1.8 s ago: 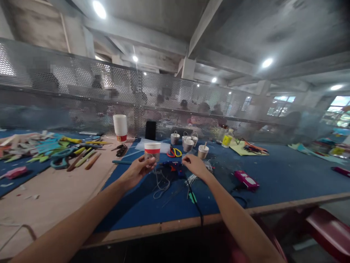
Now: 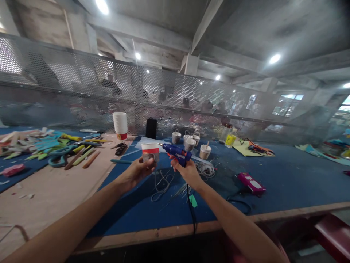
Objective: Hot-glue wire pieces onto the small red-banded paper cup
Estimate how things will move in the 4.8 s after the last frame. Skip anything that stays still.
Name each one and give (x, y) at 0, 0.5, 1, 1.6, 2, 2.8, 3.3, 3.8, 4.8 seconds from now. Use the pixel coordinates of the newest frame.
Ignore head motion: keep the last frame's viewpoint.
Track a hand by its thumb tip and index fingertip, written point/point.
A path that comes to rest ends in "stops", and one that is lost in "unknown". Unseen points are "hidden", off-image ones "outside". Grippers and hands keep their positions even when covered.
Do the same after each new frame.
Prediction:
blue hot glue gun: (178, 153) (175, 155) (175, 157) (171, 162) stops
left hand: (155, 160)/(154, 157) (157, 164)/(155, 160) (154, 164)/(153, 160) (153, 163)/(151, 161) (152, 164)/(152, 160) (153, 165)/(152, 162) (152, 164)/(153, 161) (150, 163)/(152, 160) (149, 164)/(153, 159)
right hand: (172, 161)/(170, 159) (170, 163)/(167, 162) (170, 163)/(169, 163) (167, 168)/(169, 168) (168, 169)/(171, 169) stops

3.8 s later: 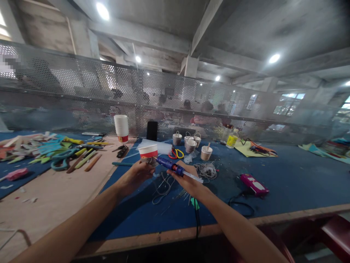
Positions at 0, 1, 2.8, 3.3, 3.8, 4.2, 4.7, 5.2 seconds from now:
blue hot glue gun: (171, 166) (172, 164) (174, 163) (174, 162) (174, 162) (180, 154) (177, 156) (173, 166)
right hand: (170, 171)/(174, 173) (171, 171)/(175, 171) (173, 168)/(175, 169) (172, 168)/(174, 168) (172, 168)/(173, 166) (177, 160)/(179, 160) (177, 161)/(179, 166) (175, 168)/(180, 173)

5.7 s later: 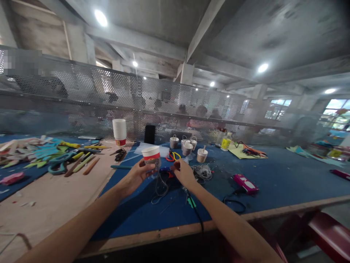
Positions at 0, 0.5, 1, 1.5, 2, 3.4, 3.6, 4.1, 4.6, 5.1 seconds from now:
small red-banded paper cup: (151, 157) (152, 157) (156, 158) (155, 159) (156, 159) (158, 160) stops
left hand: (155, 165)/(156, 157) (154, 164)/(157, 158) (156, 166)/(159, 159) (158, 167)/(160, 161) (158, 167)/(159, 162) (158, 169)/(161, 163) (158, 169)/(161, 163) (158, 168)/(162, 163) (157, 168)/(160, 161) (157, 167)/(158, 161)
right hand: (171, 168)/(173, 166) (163, 162)/(164, 165) (168, 159)/(166, 162) (167, 159)/(166, 163) stops

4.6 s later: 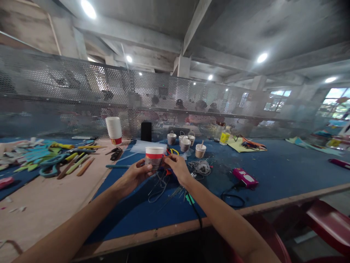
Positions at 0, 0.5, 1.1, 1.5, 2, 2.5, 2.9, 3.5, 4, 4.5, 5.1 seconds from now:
small red-banded paper cup: (154, 158) (155, 157) (153, 159) (153, 158) (154, 158) (154, 158) (153, 159) (154, 159) (152, 157) (149, 156) (146, 153)
left hand: (153, 166)/(156, 158) (153, 165)/(154, 158) (157, 166)/(156, 161) (156, 167)/(156, 161) (156, 166)/(157, 161) (155, 166)/(158, 160) (154, 167)/(158, 161) (154, 166)/(158, 161) (152, 163)/(157, 159) (151, 163)/(152, 155) (148, 160)/(146, 158)
right hand: (163, 158)/(165, 162) (163, 157)/(165, 161) (161, 159)/(162, 164) (161, 159)/(163, 163) (161, 159)/(163, 164) (162, 158)/(165, 163) (162, 158)/(165, 163) (161, 159)/(165, 162) (163, 156)/(164, 160) (156, 168)/(157, 169) (173, 166)/(177, 168)

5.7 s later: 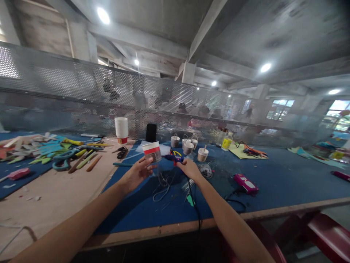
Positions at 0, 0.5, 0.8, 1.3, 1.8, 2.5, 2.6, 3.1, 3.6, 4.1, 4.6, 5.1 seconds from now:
blue hot glue gun: (175, 158) (180, 148) (176, 154) (172, 160) (171, 161) (170, 161) (170, 161) (172, 160) (173, 160) (174, 159) stops
right hand: (177, 163)/(182, 167) (179, 154)/(179, 158) (172, 161)/(170, 161) (168, 167)/(170, 165) (168, 168)/(170, 167) (168, 168)/(171, 168) (169, 168)/(171, 168) (169, 167)/(172, 168) (170, 166)/(174, 167) (171, 164)/(174, 165) (171, 164)/(174, 164) (171, 164)/(174, 162)

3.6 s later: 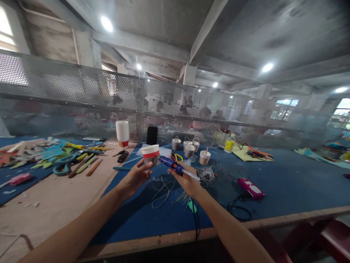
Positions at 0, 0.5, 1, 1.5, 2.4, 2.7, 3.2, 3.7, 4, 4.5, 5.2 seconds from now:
blue hot glue gun: (172, 164) (173, 164) (174, 163) (174, 162) (178, 157) (175, 163) (171, 172) (164, 171) stops
right hand: (170, 170)/(174, 171) (171, 168)/(175, 169) (171, 168)/(175, 168) (172, 168)/(174, 166) (178, 161)/(179, 164) (175, 167)/(178, 173) (173, 173)/(180, 175) (156, 173)/(157, 167) (160, 164)/(161, 168) (170, 157)/(170, 159) (170, 158)/(170, 161)

